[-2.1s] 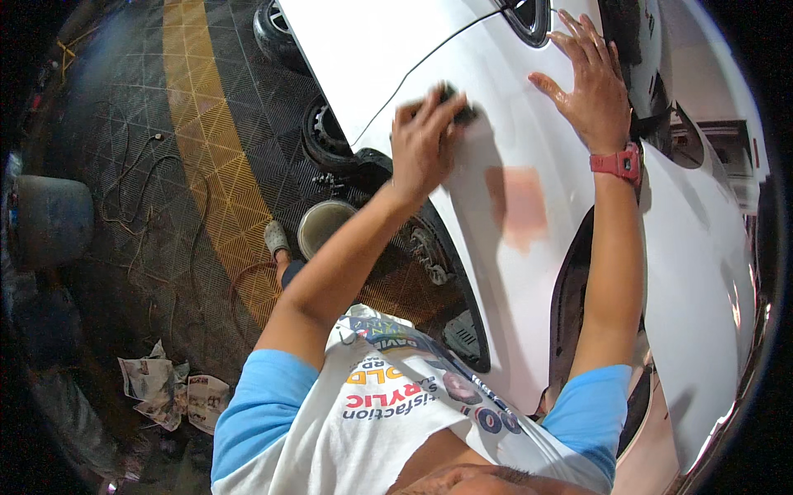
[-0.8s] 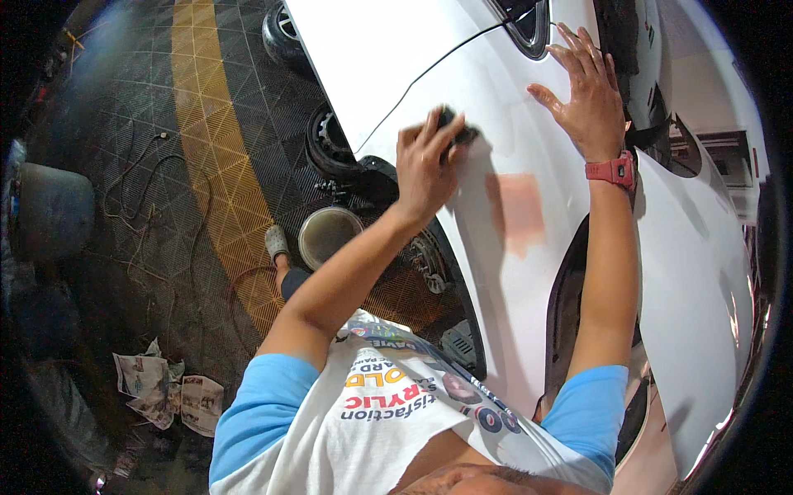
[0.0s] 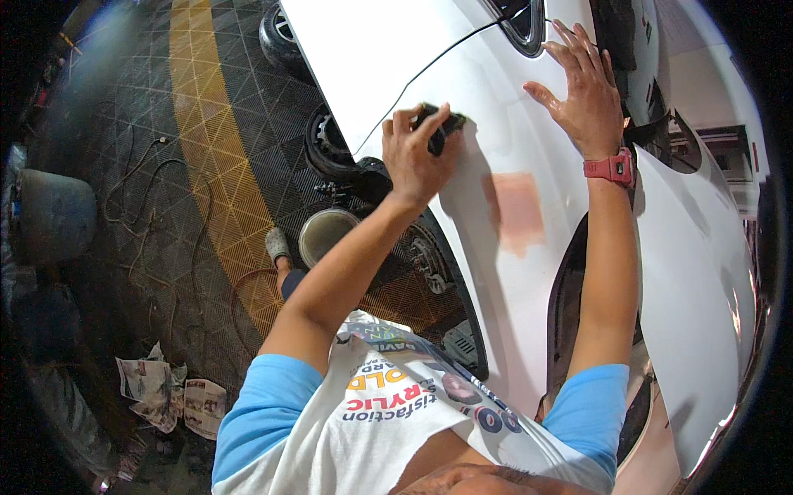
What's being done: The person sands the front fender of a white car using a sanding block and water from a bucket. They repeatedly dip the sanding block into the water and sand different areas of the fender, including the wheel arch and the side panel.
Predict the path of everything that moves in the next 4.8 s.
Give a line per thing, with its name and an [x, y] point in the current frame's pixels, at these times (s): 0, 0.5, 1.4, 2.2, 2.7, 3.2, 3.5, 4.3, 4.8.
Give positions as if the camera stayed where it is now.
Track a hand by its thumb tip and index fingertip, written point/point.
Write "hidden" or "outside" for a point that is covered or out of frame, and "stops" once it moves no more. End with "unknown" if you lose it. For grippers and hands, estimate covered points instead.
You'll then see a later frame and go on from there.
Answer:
black sanding block wrapped in sandpaper: [437, 126] [424, 81] [440, 159] [442, 187] [457, 204] [365, 274] [347, 295] [357, 298] [361, 288]
white plastic bucket: [330, 238] [330, 238] [330, 238] [330, 238] [330, 238] [330, 238] [330, 238] [359, 249] [366, 259]
left hand: [452, 127]/[440, 101] [444, 99]/[433, 75] [457, 163]/[449, 135] [454, 193]/[449, 168] [464, 211]/[466, 188] [356, 254]/[370, 259] [338, 275]/[358, 284] [345, 285]/[362, 292] [352, 274]/[367, 282]

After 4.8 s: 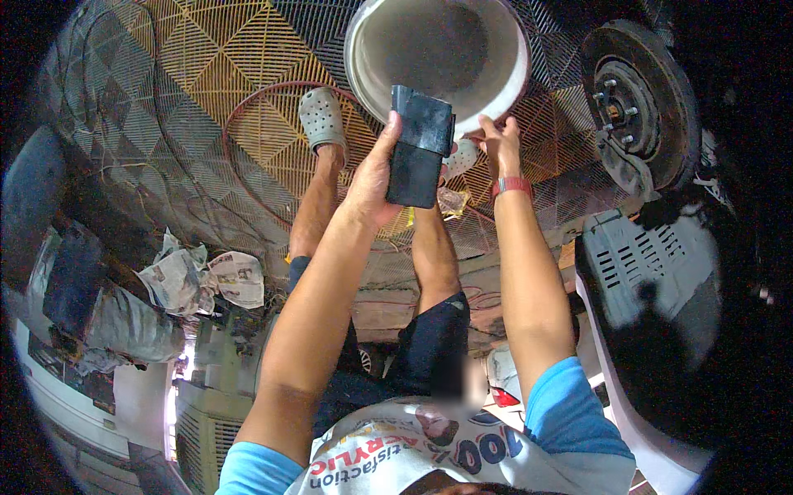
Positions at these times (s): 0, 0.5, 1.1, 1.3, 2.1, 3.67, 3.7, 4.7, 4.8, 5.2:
black sanding block wrapped in sandpaper: [418, 146] [470, 124] [419, 84] [420, 83] [426, 273] hidden hidden hidden hidden hidden
white plastic bucket: [436, 57] [455, 74] stops
left hand: [390, 111]/[435, 125] [468, 116]/[466, 106] [422, 57]/[438, 73] [417, 53]/[434, 68] [405, 241]/[480, 232] unknown
right hand: [479, 115]/[490, 115] [486, 123]/[491, 119] [471, 62]/[452, 63] [481, 65]/[461, 67] [525, 248]/[539, 236] unknown

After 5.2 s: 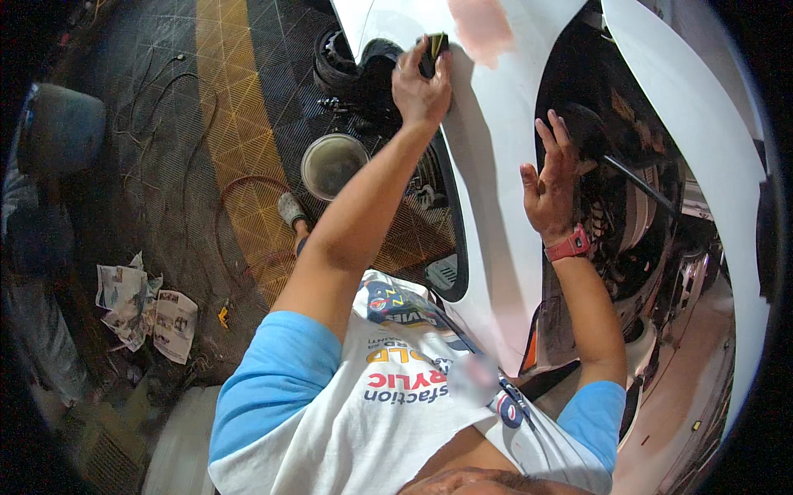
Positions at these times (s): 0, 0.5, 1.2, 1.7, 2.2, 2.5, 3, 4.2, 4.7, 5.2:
black sanding block wrapped in sandpaper: [432, 54] [436, 108] [440, 70] [460, 97] [481, 155] [523, 9] [532, 42] hidden [194, 214] [192, 212]
left hand: [446, 66]/[427, 53] [440, 102]/[424, 83] [441, 72]/[428, 47] [460, 98]/[459, 71] [477, 171]/[500, 141] [530, 31]/[534, 8] [539, 52]/[541, 31] [221, 284]/[220, 284] [198, 194]/[196, 189] [197, 190]/[196, 189]
right hand: [522, 163]/[539, 121] [523, 167]/[541, 123] [519, 168]/[538, 125] [518, 168]/[538, 127] [519, 164]/[542, 123] [514, 160]/[542, 120] [511, 162]/[541, 123] [458, 86]/[490, 41] [473, 63]/[487, 25] [468, 83]/[500, 50]

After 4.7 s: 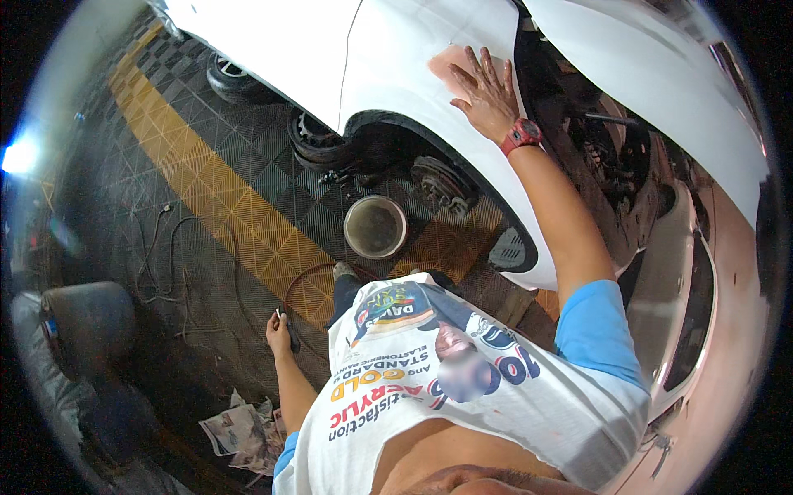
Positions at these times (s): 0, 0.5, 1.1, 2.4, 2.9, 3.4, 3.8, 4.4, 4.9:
black sanding block wrapped in sandpaper: [289, 332] [283, 332] [294, 332] [368, 239] [429, 100] [456, 128] [428, 103] [358, 30] [417, 38]
left hand: [283, 314]/[276, 312] [277, 312]/[273, 311] [294, 307]/[286, 306] [382, 232]/[362, 220] [441, 107]/[426, 91] [452, 128]/[445, 106] [428, 99]/[413, 84] [374, 36]/[357, 27] [419, 36]/[403, 19]
right hand: [454, 99]/[447, 64] [462, 118]/[469, 81] unknown

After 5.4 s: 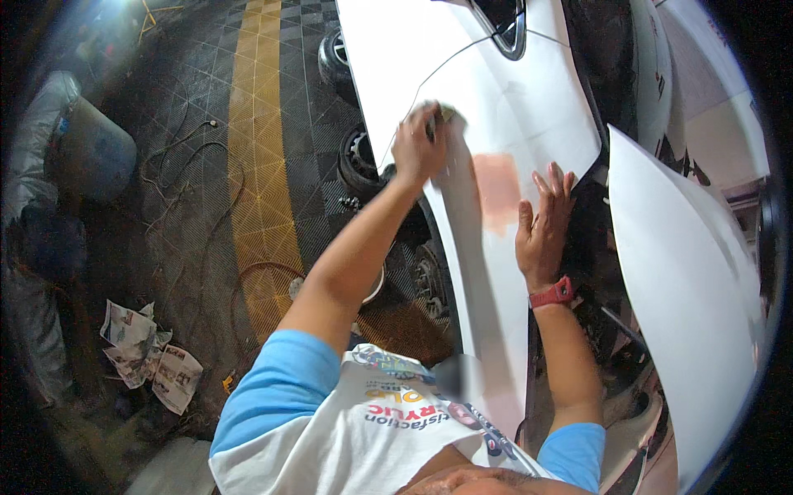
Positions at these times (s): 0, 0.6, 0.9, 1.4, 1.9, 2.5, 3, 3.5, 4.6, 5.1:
black sanding block wrapped in sandpaper: [437, 121] [442, 169] [431, 174] [436, 182] [462, 214] [470, 268] [336, 330] [359, 263] stops
left hand: [446, 130]/[437, 110] [446, 172]/[433, 157] [440, 181]/[428, 175] [443, 184]/[428, 176] [470, 218]/[459, 193] [466, 281]/[461, 254] [335, 314]/[342, 318] [334, 301]/[338, 305] [347, 311]/[347, 317] [345, 309]/[347, 313]
right hand: [526, 200]/[540, 175] [525, 197]/[540, 172] [525, 199]/[539, 172] [525, 196]/[541, 170] [526, 196]/[542, 172] [528, 190]/[548, 166] [352, 318]/[355, 319] [370, 272]/[379, 271] [354, 280]/[357, 276] [347, 277]/[351, 271]

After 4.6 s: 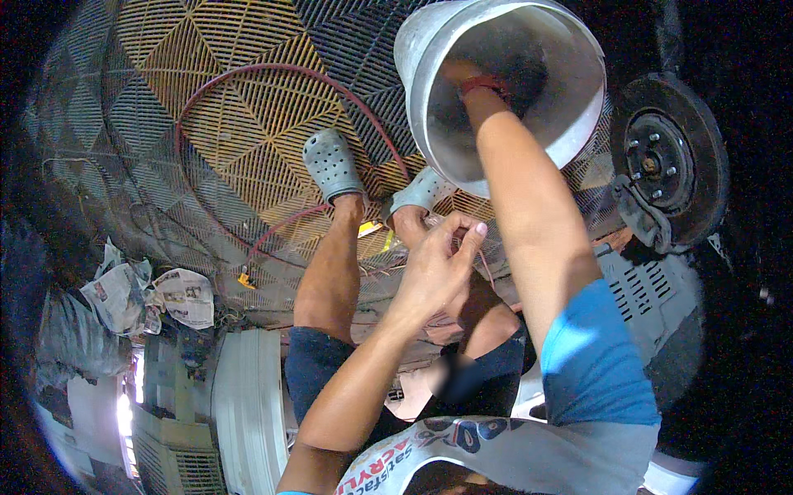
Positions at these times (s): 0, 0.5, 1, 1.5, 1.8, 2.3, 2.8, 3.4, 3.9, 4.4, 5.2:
translucent gray rectangular block: hidden hidden [462, 78] [442, 143] [398, 158] [401, 153] [427, 155] [431, 152] [393, 148] [405, 156] [358, 150]
bunch of dark sandpaper pieces: hidden [439, 109] [439, 109] [439, 109] [439, 109] [519, 108] [549, 133] [528, 150] [520, 92] stops
black sandpaper sheet with olive backing: hidden hidden hidden hidden hidden [528, 102] [550, 112] [495, 153] [469, 155] [482, 172] [457, 153]
left hand: [481, 229]/[472, 230] [473, 218]/[475, 220] [460, 190]/[453, 168] [463, 171]/[437, 131] [378, 155]/[415, 122] [381, 148]/[422, 122] [423, 156]/[446, 133] [476, 181]/[440, 145] [456, 181]/[415, 142] [468, 188]/[430, 139] [418, 174]/[381, 152]
right hand: [437, 67]/[439, 55] [423, 65]/[429, 48] [461, 97]/[461, 72] [478, 145]/[475, 132] [405, 86]/[422, 67] [523, 92]/[509, 71] [569, 134]/[554, 103] [508, 185]/[503, 125] [546, 144]/[556, 105] [497, 183]/[509, 153] [479, 98]/[479, 87]

